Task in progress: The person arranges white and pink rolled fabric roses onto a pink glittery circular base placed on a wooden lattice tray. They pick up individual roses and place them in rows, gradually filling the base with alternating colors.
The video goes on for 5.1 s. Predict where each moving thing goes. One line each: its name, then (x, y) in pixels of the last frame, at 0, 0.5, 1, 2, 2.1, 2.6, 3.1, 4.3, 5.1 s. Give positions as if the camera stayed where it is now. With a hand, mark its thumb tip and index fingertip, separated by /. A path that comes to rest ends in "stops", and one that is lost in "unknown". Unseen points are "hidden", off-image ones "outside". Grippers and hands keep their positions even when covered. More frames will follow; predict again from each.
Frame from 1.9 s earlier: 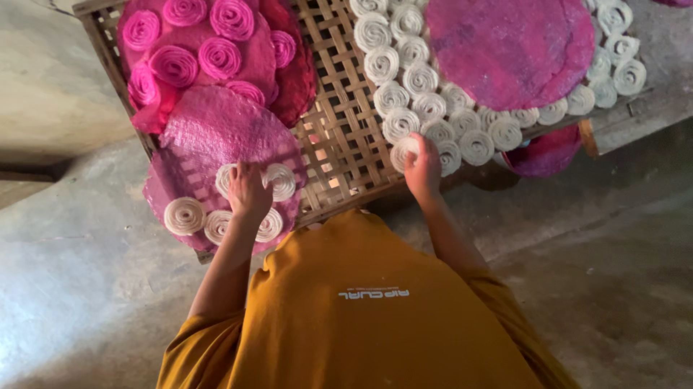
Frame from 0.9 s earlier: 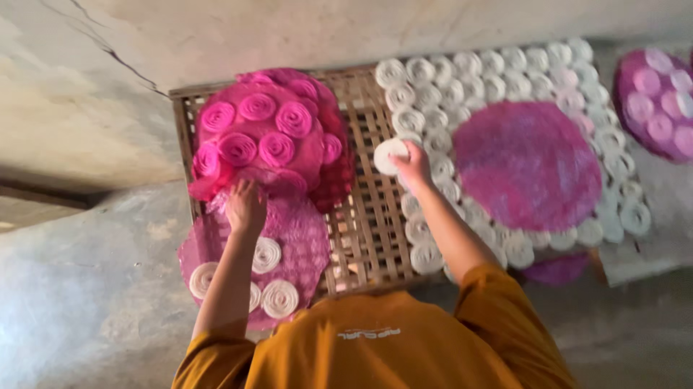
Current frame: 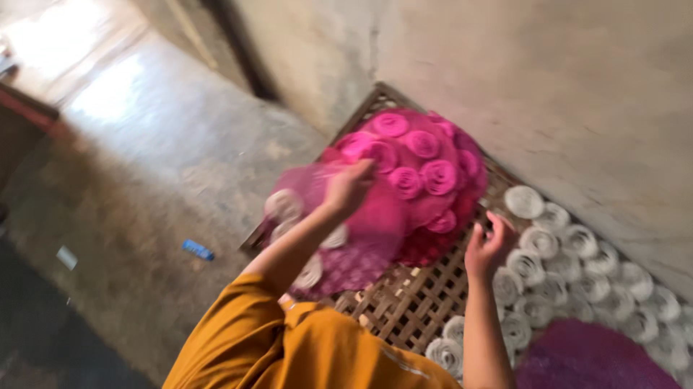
white rolled rose: (334, 234) (374, 238) (370, 245) (447, 166) stops
white rolled rose: (284, 205) (350, 192) (350, 192) (266, 157) (265, 158) (274, 150) (367, 210) (445, 203) (436, 198)
white rolled rose: (285, 233) (252, 178) (252, 178) (252, 178) (252, 178) (252, 178) (329, 224) (356, 226) (394, 234)
white rolled rose: (306, 271) (280, 242) (259, 219) (259, 219) (259, 219) (259, 219) (296, 236) (325, 239) (348, 234)
purple-pink round mesh sheet: (338, 229) (387, 232) (321, 198) stops
left hand: (370, 176)/(370, 171) (365, 261)/(367, 223) (379, 251)/(374, 240) (258, 164)/(250, 139) (254, 162)/(248, 143) (264, 145)/(260, 130) (255, 200)/(258, 174) (354, 226)/(359, 218) (345, 230)/(349, 221)
right hand: (478, 222)/(491, 213) (454, 282)/(462, 273) (383, 266)/(382, 260) (450, 173)/(466, 160) (447, 173)/(465, 157) (287, 179)/(293, 167) (380, 207)/(381, 201) (445, 210)/(466, 195) (409, 238)/(411, 233)

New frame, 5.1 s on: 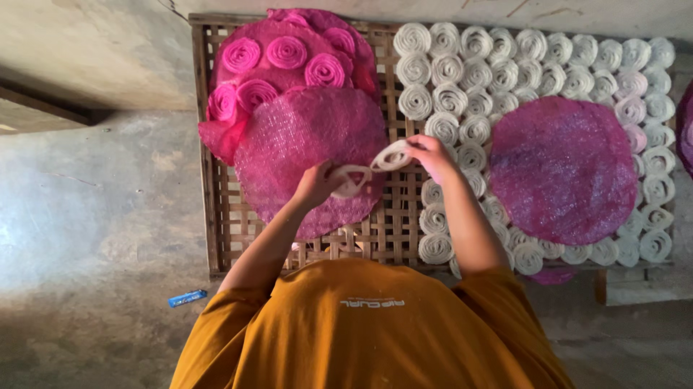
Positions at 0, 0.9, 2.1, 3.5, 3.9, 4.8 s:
white rolled rose: (392, 156) (390, 161) (433, 105) stops
white rolled rose: (349, 180) (338, 184) (363, 165) (422, 132) stops
purple-pink round mesh sheet: (310, 162) (310, 162) (310, 162) (542, 130) (566, 149) (566, 149)
pink rolled rose: hidden hidden hidden (300, 72) (308, 74) (403, 169)
left hand: (344, 178)/(342, 168) (337, 173)/(332, 159) (354, 166)/(356, 156) (301, 108)/(296, 88) (314, 72)/(305, 65) (307, 127)/(300, 103)
right hand: (405, 151)/(402, 145) (390, 155)/(383, 139) (388, 141)/(377, 136) (616, 155)/(612, 154) (445, 149)/(448, 143) (408, 170)/(421, 152)

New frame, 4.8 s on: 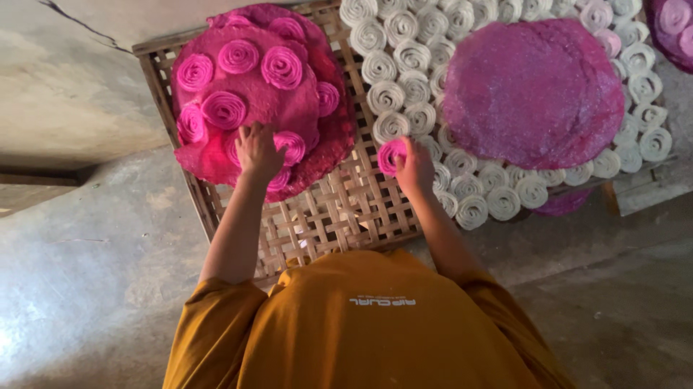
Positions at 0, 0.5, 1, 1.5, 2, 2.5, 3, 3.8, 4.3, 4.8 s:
pink round mesh sheet: (247, 106) (247, 106) (247, 106) (247, 106) (258, 96) (273, 147) (293, 143) stops
dark red round mesh sheet: (325, 135) (325, 135) (325, 135) (325, 135) (344, 124) (342, 184) (366, 171) stops
magenta round mesh sheet: (276, 17) hidden hidden hidden hidden (288, 60) (280, 13) (280, 13) (280, 13) hidden
pink rolled rose: (393, 158) (411, 128) stops
pink rolled rose: (288, 147) (368, 186) (412, 177) (421, 150) stops
pink rolled rose: (240, 149) (240, 149) (250, 135) (408, 203) (423, 201) (420, 178) (418, 153) stops
pink rolled rose: (281, 67) (281, 67) (281, 67) (281, 67) (281, 67) (296, 110) (334, 45) outside stops
pink rolled rose: (238, 56) (238, 56) (238, 56) (238, 56) (238, 56) (259, 98) (283, 86) (283, 12) outside outside
pink rolled rose: (195, 71) (195, 71) (195, 71) (195, 71) (195, 71) (216, 107) (244, 100) (244, 100) (243, 104) (266, 64)
pink rolled rose: (224, 109) (224, 109) (224, 109) (224, 109) (224, 109) (247, 152) (266, 145) stops
pink rolled rose: (192, 122) (192, 122) (192, 122) (192, 122) (192, 122) (206, 153) (230, 150) stops
left hand: (286, 149)/(273, 129) (300, 162)/(292, 145) (248, 140)/(241, 133) (332, 169)/(324, 137) (300, 180)/(303, 168) (313, 225)/(316, 215) (275, 91)/(257, 80) (295, 32)/(285, 28) (237, 110)/(218, 101) (273, 62)/(259, 52)
right hand: (396, 157)/(402, 137) (376, 191)/(372, 183) (415, 178)/(426, 161) (407, 203)/(411, 188) (410, 193)/(423, 175) (325, 143)/(323, 125) (350, 43)/(345, 44) (319, 18)/(313, 23) outside (270, 45)/(267, 57)

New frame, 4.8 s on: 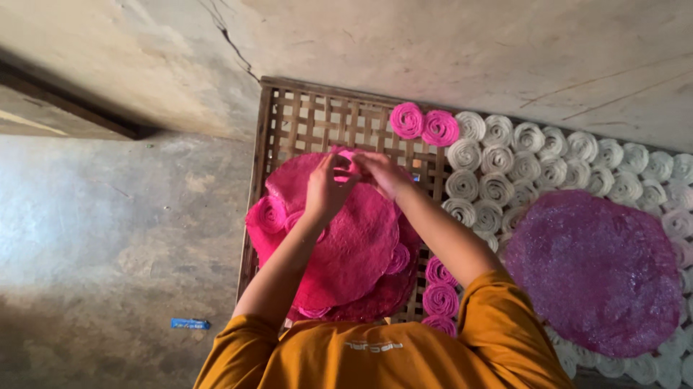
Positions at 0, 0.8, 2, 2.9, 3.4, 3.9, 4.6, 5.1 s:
pink round mesh sheet: (327, 230) (327, 230) (352, 231) (356, 219) (353, 217) (355, 216) (377, 238) (578, 284)
pink rolled rose: (344, 164) (403, 117) stops
pink rolled rose: (298, 223) (298, 223) (396, 163) (377, 113) stops
pink rolled rose: (270, 214) (273, 210) hidden (319, 192) (332, 196) (341, 120) (351, 113) (351, 113)
left hand: (355, 177)/(346, 163) (271, 229)/(252, 202) (292, 219)/(292, 215) (300, 197)/(302, 189) (302, 194)/(306, 185) (288, 190)/(301, 181) (340, 240)/(354, 232) (349, 214)/(362, 200)
right hand: (356, 156)/(348, 159) (347, 166)/(347, 156) (394, 165)/(402, 155) (304, 203)/(323, 195) (332, 198)/(337, 190) (343, 115)/(347, 111) (355, 224)/(385, 217) (609, 326)/(627, 346)

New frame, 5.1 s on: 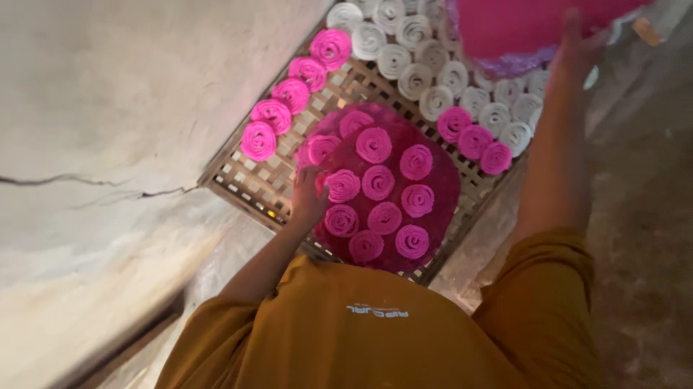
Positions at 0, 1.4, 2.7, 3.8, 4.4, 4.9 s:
pink round mesh sheet: (536, 16) outside stops
dark red round mesh sheet: (388, 194) (388, 194) (388, 194) (370, 160) (338, 149) (336, 168)
magenta round mesh sheet: (341, 135) (341, 135) (341, 135) (330, 104) (293, 103) (280, 125)
pink rolled rose: (374, 145) (213, 162) (224, 161) (238, 133) stops
pink rolled rose: (342, 185) (208, 206) hidden (222, 153) stops
pink rolled rose: (416, 162) (416, 162) (416, 162) (372, 64) (344, 42) (344, 42)
pink rolled rose: (377, 182) (377, 182) (377, 182) (377, 182) (345, 148) (348, 142)
pink rolled rose: (341, 220) (341, 220) (341, 220) (341, 220) (315, 189) (315, 210)
pink rolled rose: (384, 218) (384, 218) (384, 218) (384, 218) (358, 180) (353, 194)
pink rolled rose: (417, 200) (417, 200) (417, 200) (417, 200) (388, 158) (382, 172)
pink rolled rose: (366, 247) (366, 247) (366, 247) (366, 247) (347, 211) (340, 223)
pink rolled rose: (412, 241) (412, 241) (412, 241) (412, 241) (388, 194) (379, 207)
left hand: (328, 186)/(323, 168) (214, 204)/(214, 199) (236, 173)/(229, 159) (311, 166)/(300, 154) (279, 173)/(268, 163) (312, 206)/(307, 196)
right hand: (575, 9)/(612, 2) (229, 163)/(218, 139) (346, 156)/(342, 146) (377, 60)/(379, 52) (348, 91)/(346, 76) (351, 131)/(348, 130)

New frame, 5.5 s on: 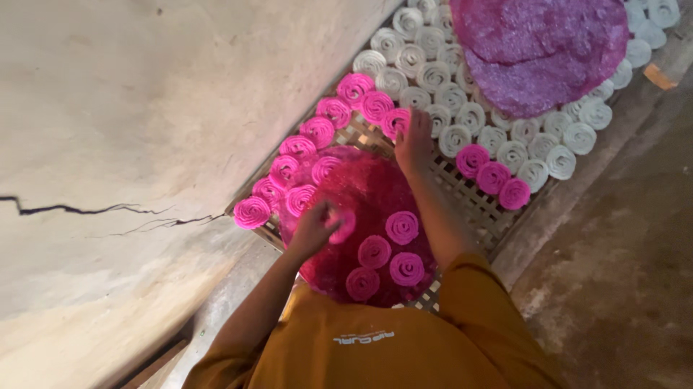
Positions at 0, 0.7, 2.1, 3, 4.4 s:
pink rolled rose: (340, 224) (417, 142) (404, 147) stops
pink rolled rose: (374, 252) (378, 253) (421, 163) stops
pink rolled rose: (402, 227) (402, 227) (369, 243) (423, 218) (442, 189)
pink rolled rose: (363, 283) (363, 283) (363, 283) (417, 250) (431, 244)
left hand: (342, 221)/(336, 216) (387, 230)/(391, 213) (374, 247)/(366, 242) (401, 252)/(399, 224) (412, 240)/(409, 220)
right hand: (400, 134)/(413, 114) (422, 146)/(421, 137) (393, 227)/(388, 233) (433, 224)/(427, 212) (438, 234)/(428, 224)

